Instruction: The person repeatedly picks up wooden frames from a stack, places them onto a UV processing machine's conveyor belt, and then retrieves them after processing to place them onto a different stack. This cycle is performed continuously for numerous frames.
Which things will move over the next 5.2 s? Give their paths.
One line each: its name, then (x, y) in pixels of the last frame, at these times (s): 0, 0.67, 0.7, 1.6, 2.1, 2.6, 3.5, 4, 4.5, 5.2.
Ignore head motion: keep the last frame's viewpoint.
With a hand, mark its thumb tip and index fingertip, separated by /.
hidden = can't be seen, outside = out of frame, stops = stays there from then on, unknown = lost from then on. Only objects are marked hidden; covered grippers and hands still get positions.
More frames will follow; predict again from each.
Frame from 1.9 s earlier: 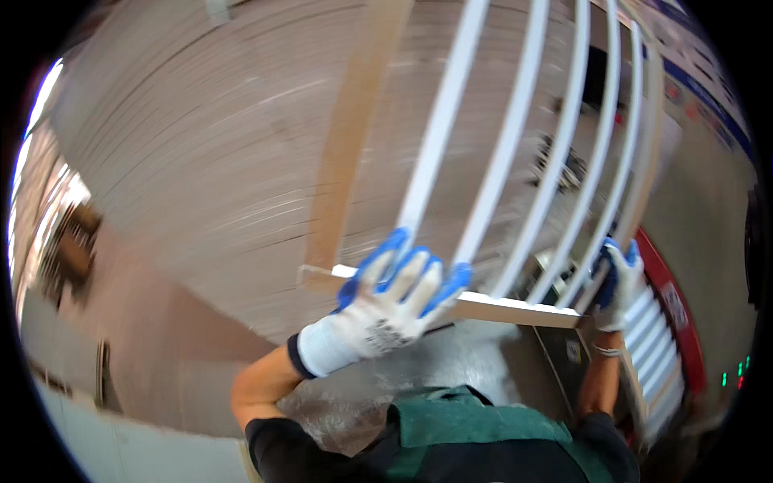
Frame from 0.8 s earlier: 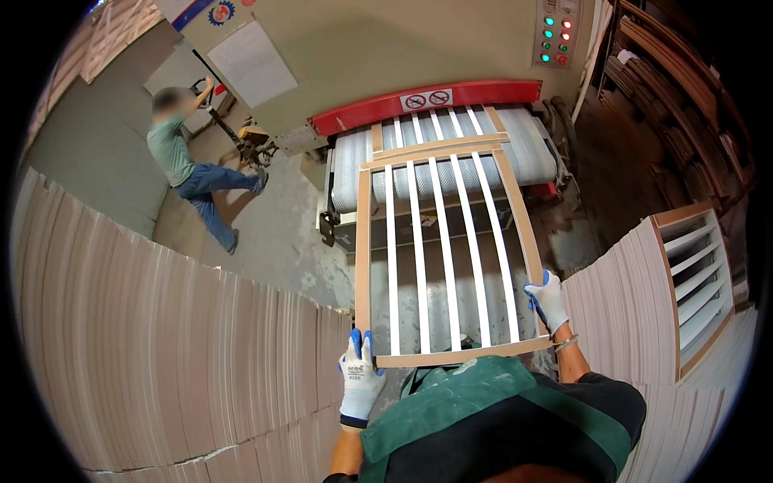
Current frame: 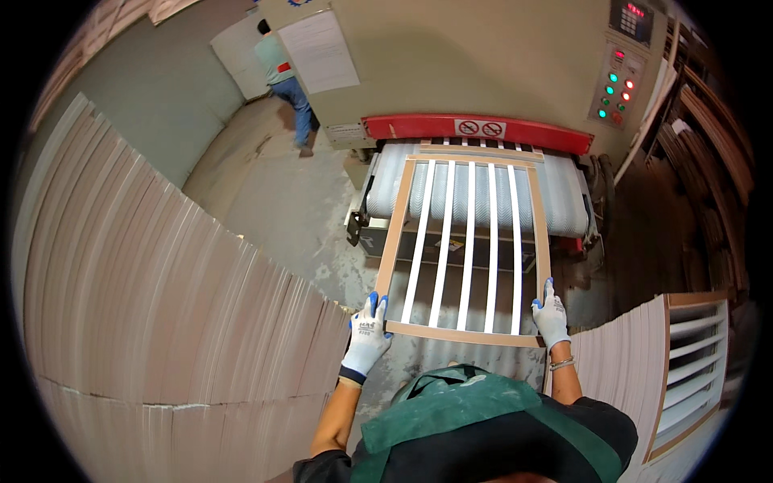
wooden frame with white slats: (469, 239) (459, 216) (453, 211) (470, 168) (470, 168) (470, 168) (470, 168) (470, 168) hidden hidden
wooden frame with white slats: hidden hidden hidden hidden (64, 375) (172, 220) (324, 186) (325, 165) (343, 161) (379, 149)
left hand: (390, 331)/(384, 298) (98, 322)/(63, 309) (68, 321)/(37, 311) unknown
right hand: (536, 303)/(552, 277) (527, 269)/(537, 246) (527, 266)/(537, 243) (372, 154)/(359, 145) (221, 217)/(214, 202) (394, 253)/(397, 243) (402, 296)/(417, 299) (414, 260)/(449, 234) (428, 233)/(451, 208) (466, 200)/(479, 180)

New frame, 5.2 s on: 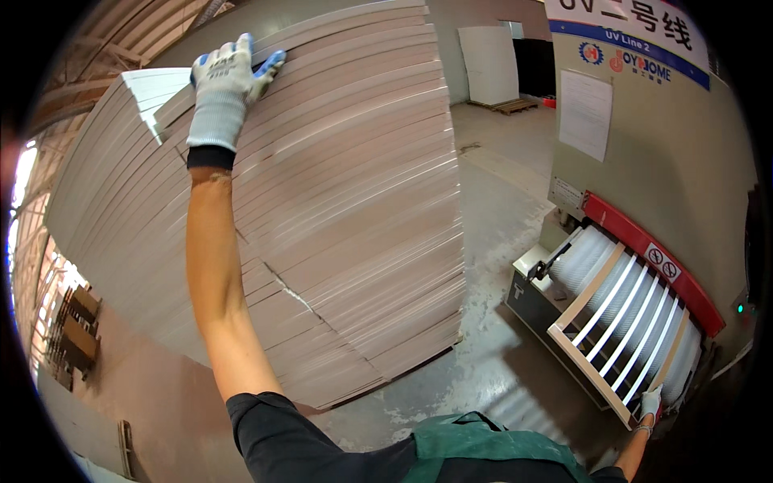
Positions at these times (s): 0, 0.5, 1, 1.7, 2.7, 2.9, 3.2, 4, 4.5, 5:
wooden frame with white slats: (284, 36) (234, 54) (284, 148) (567, 285) (590, 364) (594, 358) (592, 354) (612, 332) (607, 319) (638, 315)
wooden frame with white slats: hidden hidden hidden hidden hidden hidden hidden (177, 144) (198, 108) (182, 171)
left hand: (281, 56)/(246, 34) (250, 31)/(235, 15) (300, 282)/(315, 247) (395, 342)/(414, 318) (472, 385)/(496, 360) (483, 379)/(506, 358) (490, 378)/(514, 359) (318, 231)/(312, 196) (200, 130)/(179, 115) (181, 266)/(150, 244)
right hand: (643, 395)/(658, 383) (620, 278)/(627, 258) (525, 144)/(493, 138) (583, 393)/(589, 391) (587, 450)/(603, 446) (598, 444)/(625, 430) (609, 433)/(632, 418) (636, 403)/(655, 385) (626, 359)/(644, 338) (544, 244)/(514, 230)

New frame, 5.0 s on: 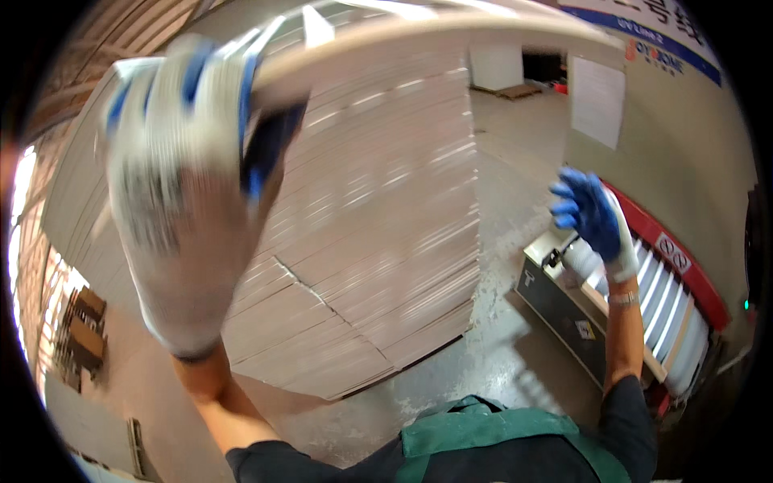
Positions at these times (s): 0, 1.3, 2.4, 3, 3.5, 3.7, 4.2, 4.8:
wooden frame with white slats: (350, 18) (619, 356) (649, 341) (643, 329) (646, 331) (651, 338) stops
wooden frame with white slats: hidden hidden hidden (329, 5) (258, 26) (249, 19) (276, 119) (529, 226)
left hand: (281, 134)/(264, 87) (481, 378)/(512, 366) (522, 375)/(545, 358) (406, 169)/(408, 122) (217, 80)/(194, 61) (197, 76)/(184, 34) (249, 283)/(249, 240) (352, 340)/(367, 323)
right hand: (603, 187)/(574, 178) (594, 453)/(598, 454) (625, 427)/(645, 417) (639, 413)/(658, 397) (662, 384)/(675, 372) (640, 331)/(657, 310) (592, 159)/(535, 163) (564, 361)/(572, 356)

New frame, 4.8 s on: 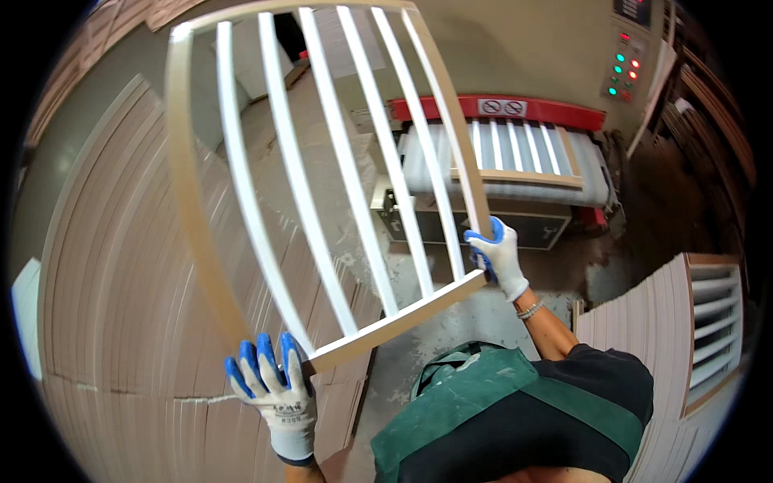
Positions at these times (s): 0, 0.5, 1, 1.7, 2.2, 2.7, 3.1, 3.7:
wooden frame with white slats: (338, 163) (486, 228) (503, 228) (508, 195) (497, 183) (494, 183) (492, 232) (492, 232)
wooden frame with white slats: hidden hidden hidden hidden (84, 157) (54, 220) (30, 209) (149, 246)
left hand: (294, 362)/(289, 337) (407, 344)/(417, 323) (424, 332)/(435, 315) (433, 299)/(433, 274) (203, 243)/(180, 211) (55, 278)/(35, 275) unknown
right hand: (468, 239)/(472, 230) (560, 310)/(569, 305) (569, 306)/(579, 299) (568, 268)/(584, 245) (569, 245)/(581, 222) (572, 214)/(579, 193) (464, 145)/(451, 133) (347, 200)/(337, 191)

